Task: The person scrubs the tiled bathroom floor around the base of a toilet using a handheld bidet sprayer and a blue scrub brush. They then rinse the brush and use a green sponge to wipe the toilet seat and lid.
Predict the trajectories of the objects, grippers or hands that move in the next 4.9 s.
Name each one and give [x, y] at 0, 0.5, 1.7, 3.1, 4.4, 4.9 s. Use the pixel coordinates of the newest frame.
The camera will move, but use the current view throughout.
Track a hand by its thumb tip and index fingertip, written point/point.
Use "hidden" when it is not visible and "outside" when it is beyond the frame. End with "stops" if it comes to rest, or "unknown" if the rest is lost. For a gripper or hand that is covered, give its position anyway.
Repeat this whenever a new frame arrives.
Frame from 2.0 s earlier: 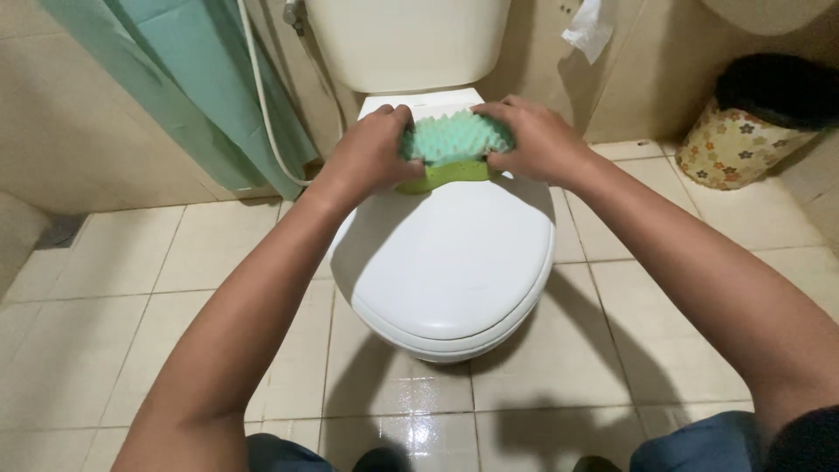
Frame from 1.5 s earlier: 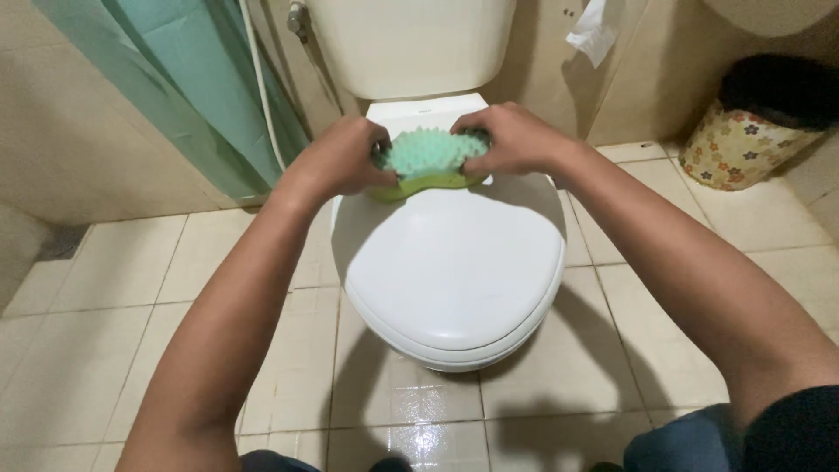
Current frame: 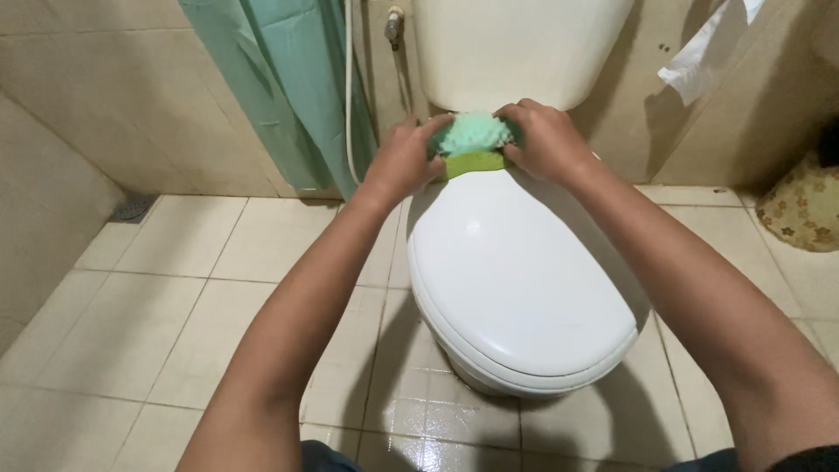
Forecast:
green two-layer sponge: [472, 143] [486, 220] [626, 200] [611, 305] [408, 146] [398, 105]
left hand: [438, 159]/[449, 111] [444, 243]/[461, 201] [609, 195]/[626, 180] [629, 321]/[635, 293] [377, 167]/[395, 129] [386, 119]/[385, 84]
right hand: [506, 149]/[497, 114] [527, 236]/[515, 194] [621, 230]/[636, 191] [587, 319]/[591, 279] [441, 154]/[425, 110] unknown

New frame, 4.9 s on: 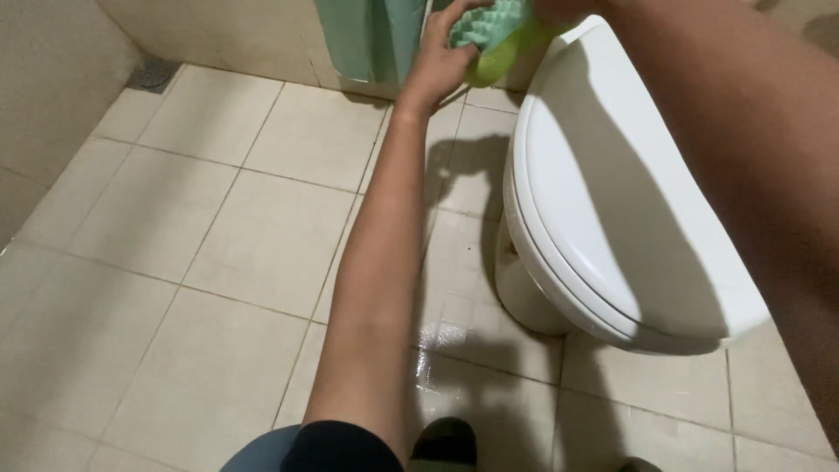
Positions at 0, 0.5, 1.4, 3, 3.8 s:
green two-layer sponge: [497, 33] [486, 91] [479, 321] [836, 184] [693, 442]
left hand: [473, 49]/outside [472, 115]/[477, 68] [483, 345]/[480, 305] [766, 191]/[834, 147] outside/[674, 442]

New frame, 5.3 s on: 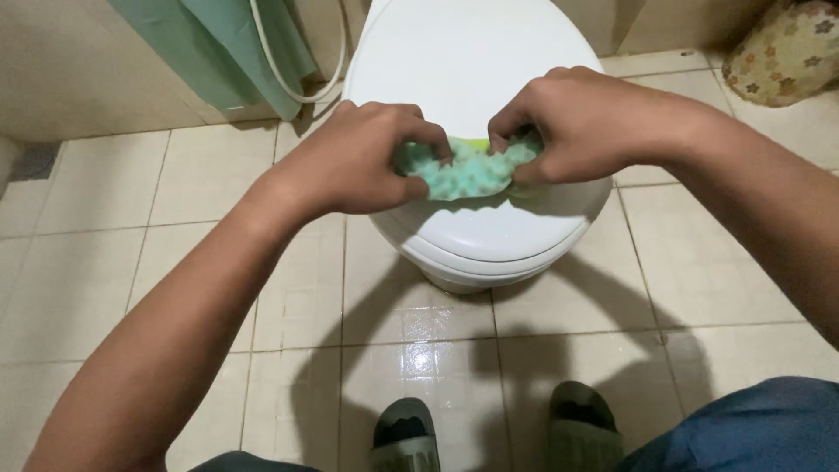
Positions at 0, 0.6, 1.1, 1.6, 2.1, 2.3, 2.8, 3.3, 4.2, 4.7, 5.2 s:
green two-layer sponge: [467, 170] [480, 135] [485, 137] [466, 139] [466, 96] [456, 55] [425, 18] [424, 55] [538, 226] [522, 35] [536, 60]
left hand: [421, 190]/[442, 165] [458, 130]/[452, 106] [450, 111]/[451, 106] [428, 104]/[427, 119] [430, 141]/[424, 22] [432, 88]/outside [382, 25]/[368, 5] [376, 92]/[360, 16] [473, 282]/[457, 184] unknown
right hand: [515, 181]/[500, 148] [528, 122]/[513, 90] [530, 119]/[523, 100] [516, 168]/[479, 69] [490, 121]/[469, 25] [497, 124]/[487, 1] [470, 28]/[473, 18] [477, 89]/[479, 29] [618, 256]/[539, 150] [577, 60]/[572, 34] [581, 96]/[584, 58]

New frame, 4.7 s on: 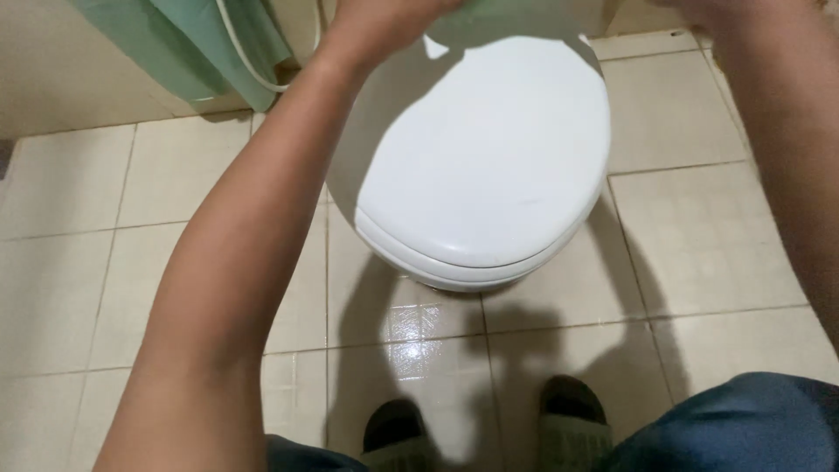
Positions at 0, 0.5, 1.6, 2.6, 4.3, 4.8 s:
green two-layer sponge: [505, 16] [521, 44] [337, 230] [303, 140] [558, 91] [565, 142]
right hand: [565, 43]/[558, 14] [569, 84]/[572, 40] [388, 280]/[368, 161] [319, 141]/[272, 72] [547, 146]/[559, 113] [541, 217]/[544, 189]

